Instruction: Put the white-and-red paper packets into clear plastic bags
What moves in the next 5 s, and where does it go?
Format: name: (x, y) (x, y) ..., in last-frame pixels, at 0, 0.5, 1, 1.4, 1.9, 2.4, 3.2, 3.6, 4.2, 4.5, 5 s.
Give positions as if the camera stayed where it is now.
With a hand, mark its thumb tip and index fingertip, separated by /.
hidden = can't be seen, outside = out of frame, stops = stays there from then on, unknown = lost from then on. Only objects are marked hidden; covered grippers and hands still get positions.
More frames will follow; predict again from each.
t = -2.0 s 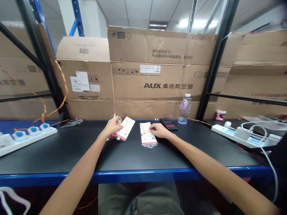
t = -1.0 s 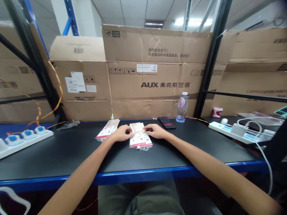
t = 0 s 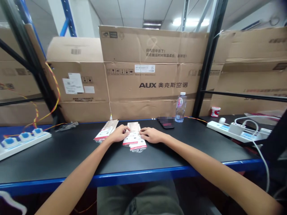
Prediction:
white-and-red packet in clear sleeve: (132, 134) (136, 135) (138, 133) (137, 135) (139, 135) (140, 135) (137, 134) (137, 134) (137, 134) (137, 133) (139, 129)
white-and-red packet in clear sleeve: (106, 131) (106, 131) (106, 131) (106, 131) (106, 131) (106, 131) (106, 131) (106, 131) (109, 129) (111, 128) (114, 128)
left hand: (130, 133)/(131, 132) (139, 138)/(138, 131) (136, 137)/(136, 133) (132, 134)/(131, 133) (135, 137)/(134, 133) (135, 138)/(134, 134) (122, 124)/(121, 123) (111, 130)/(107, 128) (111, 132)/(109, 127) (115, 130)/(113, 128) (115, 129)/(116, 124)
right hand: (142, 137)/(139, 137) (141, 138)/(138, 138) (144, 133)/(141, 131) (141, 150)/(134, 129) (143, 151)/(133, 136) (150, 150)/(134, 142) (146, 148)/(141, 145) (138, 149)/(140, 147) (140, 148)/(140, 147) (138, 149)/(134, 147) (137, 142)/(132, 141)

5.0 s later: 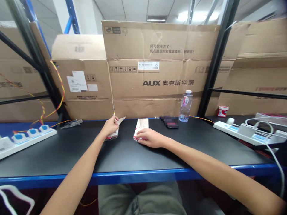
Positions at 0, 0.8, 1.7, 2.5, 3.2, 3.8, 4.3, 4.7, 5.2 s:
white-and-red packet in clear sleeve: (141, 128) hidden hidden (144, 128) (137, 122) (139, 126) (145, 128) (132, 121) (132, 123)
white-and-red packet in clear sleeve: (116, 127) (139, 133) (141, 131) (123, 130) (109, 129) (109, 129) (109, 129) hidden hidden
clear plastic stencil ruler: hidden hidden hidden hidden hidden hidden hidden (159, 124) (158, 130)
left hand: (117, 127)/(118, 122) (135, 124)/(138, 119) (135, 128)/(133, 122) unknown
right hand: (139, 142)/(135, 140) (142, 123)/(141, 122) (145, 126)/(146, 119) (152, 129)/(150, 124) (147, 124)/(144, 120) (148, 123)/(147, 123) (144, 128)/(146, 128) (157, 123)/(158, 119) (155, 129)/(155, 129)

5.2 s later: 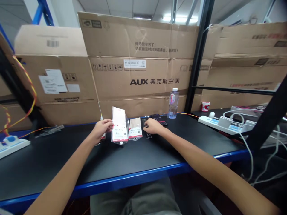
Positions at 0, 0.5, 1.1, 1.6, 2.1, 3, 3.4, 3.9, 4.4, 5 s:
white-and-red packet in clear sleeve: (119, 125) (102, 130) (95, 132) (95, 132) (95, 132) (95, 132) (95, 132) (95, 132) hidden hidden
white-and-red packet in clear sleeve: (135, 128) (133, 130) (128, 123) (124, 138) (124, 136) (124, 132) (128, 137) (127, 132) (102, 129) (97, 130)
clear plastic stencil ruler: hidden hidden hidden hidden hidden hidden hidden (135, 120) (152, 125) (154, 131)
left hand: (115, 124)/(114, 123) (95, 129)/(94, 127) (121, 120)/(124, 124) (128, 133)/(131, 128) (126, 132)/(130, 123) (124, 127)/(128, 122) (123, 132)/(128, 127) (124, 128)/(125, 126) (104, 124)/(103, 123) (95, 125)/(94, 119)
right hand: (144, 129)/(145, 129) (140, 132)/(139, 130) (138, 126)/(137, 124) (131, 138)/(131, 134) (136, 132)/(137, 132) (132, 126)/(135, 122) (131, 129)/(127, 125) (136, 123)/(139, 121) (150, 121)/(149, 120) (149, 126)/(147, 126)

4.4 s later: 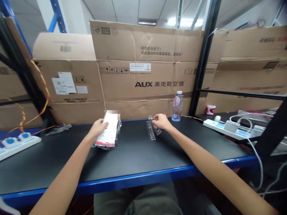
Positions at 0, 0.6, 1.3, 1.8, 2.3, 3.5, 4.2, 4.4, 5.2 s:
white-and-red packet in clear sleeve: (108, 129) (103, 130) (125, 143) (131, 144) stops
white-and-red packet in clear sleeve: hidden hidden hidden hidden (108, 130) (138, 134) (133, 129) (134, 129) (139, 135)
clear plastic stencil ruler: (156, 127) (159, 133) hidden hidden (156, 138) stops
left hand: (110, 124)/(109, 123) (101, 125)/(100, 119) (110, 130)/(107, 127) (123, 128)/(124, 128) (111, 132)/(110, 128) (131, 134)/(133, 129) (129, 128)/(129, 123) (129, 128)/(130, 123) (133, 133)/(133, 128)
right hand: (154, 122)/(153, 122) (153, 128)/(151, 127) (141, 134)/(139, 132) (139, 136)/(136, 135) (135, 145)/(134, 142) (141, 128)/(140, 121) (141, 124)/(139, 122) (140, 125)/(140, 124) (136, 134)/(138, 133)

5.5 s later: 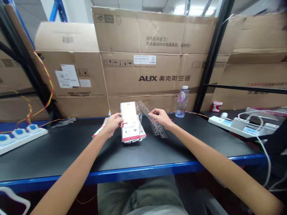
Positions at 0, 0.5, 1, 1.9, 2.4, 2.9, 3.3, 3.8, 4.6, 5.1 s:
white-and-red packet in clear sleeve: (101, 128) (101, 128) (101, 128) (108, 125) (109, 120) (116, 122) (133, 121) (137, 110) (138, 116) (134, 115)
clear plastic stencil ruler: (148, 113) (155, 123) (154, 123) (151, 123) (154, 125) stops
left hand: (126, 121)/(126, 117) (125, 122)/(123, 117) (128, 121)/(126, 117) (110, 125)/(105, 120) (108, 122)/(108, 117) (115, 127)/(116, 123) (137, 111)/(136, 111) (139, 115)/(138, 112) (137, 114)/(140, 112) (134, 113)/(134, 114)
right hand: (148, 114)/(150, 116) (156, 120)/(156, 120) (152, 128)/(153, 126) (153, 127)/(152, 125) (169, 157)/(162, 154) (222, 164)/(212, 163) (134, 124)/(135, 114) (144, 115)/(143, 112) (141, 115)/(146, 106) (147, 114)/(148, 112)

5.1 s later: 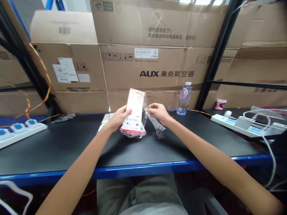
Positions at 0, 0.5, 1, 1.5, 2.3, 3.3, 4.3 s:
white-and-red packet in clear sleeve: (134, 111) (133, 123) stops
white-and-red packet in clear sleeve: (105, 122) (105, 122) (105, 122) (109, 123) (110, 116) (134, 119) (138, 119)
left hand: (134, 110)/(134, 111) (129, 117)/(124, 119) (114, 118)/(109, 116) (115, 122)/(110, 122) (114, 117)/(113, 117) (140, 119)/(137, 113) (142, 119)/(138, 116)
right hand: (147, 111)/(149, 109) (155, 114)/(155, 109) (156, 120)/(156, 121) (152, 122)/(156, 123) (146, 120)/(145, 119) (141, 115)/(142, 115) (141, 119)/(138, 114)

